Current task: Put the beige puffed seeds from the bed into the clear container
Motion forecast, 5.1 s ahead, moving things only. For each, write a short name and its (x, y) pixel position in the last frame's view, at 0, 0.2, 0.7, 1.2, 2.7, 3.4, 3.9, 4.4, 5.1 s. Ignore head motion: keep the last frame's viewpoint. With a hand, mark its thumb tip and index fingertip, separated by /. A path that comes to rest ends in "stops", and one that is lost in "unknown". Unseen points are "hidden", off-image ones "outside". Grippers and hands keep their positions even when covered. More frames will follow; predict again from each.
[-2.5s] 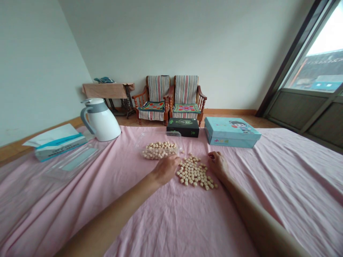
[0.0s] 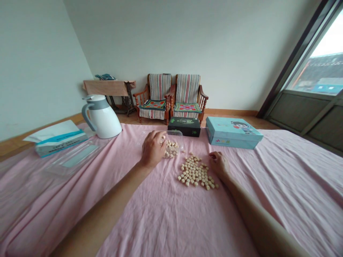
left hand: (166, 142)/(169, 137) (179, 159)/(182, 161) (179, 160)/(181, 161) (183, 164)/(187, 167) (173, 147)/(176, 144) (177, 164)/(181, 165) (201, 161)/(197, 155) (191, 164)/(192, 165) (173, 177)/(173, 175)

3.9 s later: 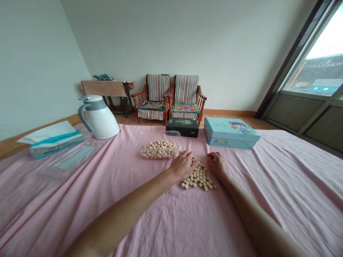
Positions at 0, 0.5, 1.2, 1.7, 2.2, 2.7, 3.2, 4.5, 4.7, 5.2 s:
beige puffed seed: hidden hidden hidden (159, 185) (159, 184) (152, 141) hidden hidden hidden hidden
left hand: (199, 162)/(196, 156) (189, 165)/(190, 166) (171, 179)/(171, 176) (165, 165)/(167, 165) (160, 182)/(164, 179) (153, 147)/(156, 142) (171, 179)/(172, 180) (167, 150)/(170, 148) (179, 176)/(181, 178) (178, 176)/(181, 178)

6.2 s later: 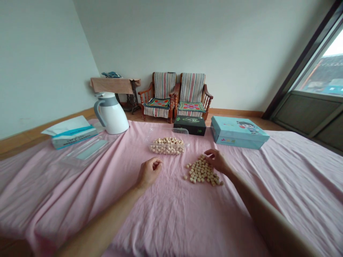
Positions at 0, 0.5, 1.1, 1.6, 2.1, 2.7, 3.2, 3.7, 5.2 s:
left hand: (161, 165)/(163, 165) (162, 165)/(164, 166) (162, 165)/(164, 166) (159, 162)/(160, 162) (159, 160)/(160, 161) (159, 161)/(160, 162) (173, 171)/(176, 172) (180, 158)/(182, 158) (190, 168)/(193, 169)
right hand: (208, 157)/(205, 155) (201, 143)/(199, 141) (203, 155)/(200, 155) (195, 133)/(193, 131) (206, 154)/(204, 155) (218, 146)/(215, 146) (226, 154)/(224, 151) stops

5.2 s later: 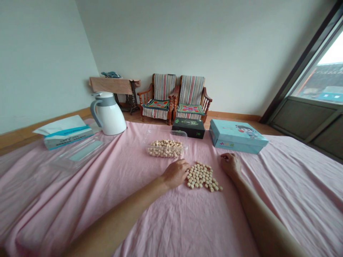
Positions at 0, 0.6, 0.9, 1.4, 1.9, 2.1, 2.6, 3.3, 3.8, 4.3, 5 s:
left hand: (187, 172)/(191, 174) (187, 166)/(189, 166) (187, 179)/(191, 181) (180, 152)/(183, 150) (188, 186)/(189, 186) (181, 158)/(181, 156) (184, 181)/(187, 180) (192, 167)/(195, 168) (186, 157)/(189, 158) (190, 176)/(194, 179) (189, 163)/(192, 164)

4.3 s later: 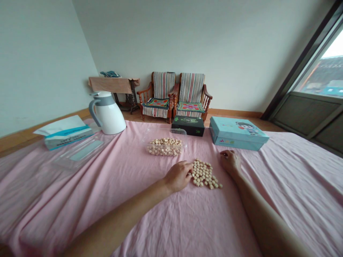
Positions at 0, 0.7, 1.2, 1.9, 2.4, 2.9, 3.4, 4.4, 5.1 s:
left hand: (190, 174)/(193, 176) (188, 161)/(191, 162) (187, 165)/(190, 166) (191, 174)/(194, 175) (185, 148)/(187, 148) (191, 170)/(195, 170) (187, 152)/(190, 152) (189, 155)/(195, 154) (195, 168)/(202, 166)
right hand: (223, 156)/(221, 153) (223, 155)/(221, 154) (224, 156)/(221, 154) (223, 156)/(221, 154) (223, 156)/(221, 154) (223, 156)/(221, 153) (223, 155)/(221, 154) (223, 156)/(220, 154) (217, 154)/(213, 152)

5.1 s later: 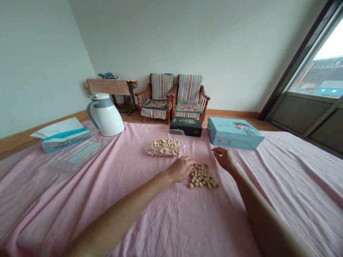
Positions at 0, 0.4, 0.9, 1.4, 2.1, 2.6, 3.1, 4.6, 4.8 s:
pile of beige puffed seeds: (203, 176) (200, 175) (188, 172) stops
left hand: (193, 168)/(199, 166) (194, 193)/(192, 162) (182, 180)/(184, 160) (177, 176)/(181, 174) (172, 152)/(172, 149) (177, 176)/(180, 176) (178, 154)/(180, 154) (180, 168)/(184, 169) (180, 168)/(184, 169)
right hand: (215, 153)/(211, 152) (215, 186)/(205, 165) (196, 174)/(188, 163) (219, 157)/(216, 156) stops

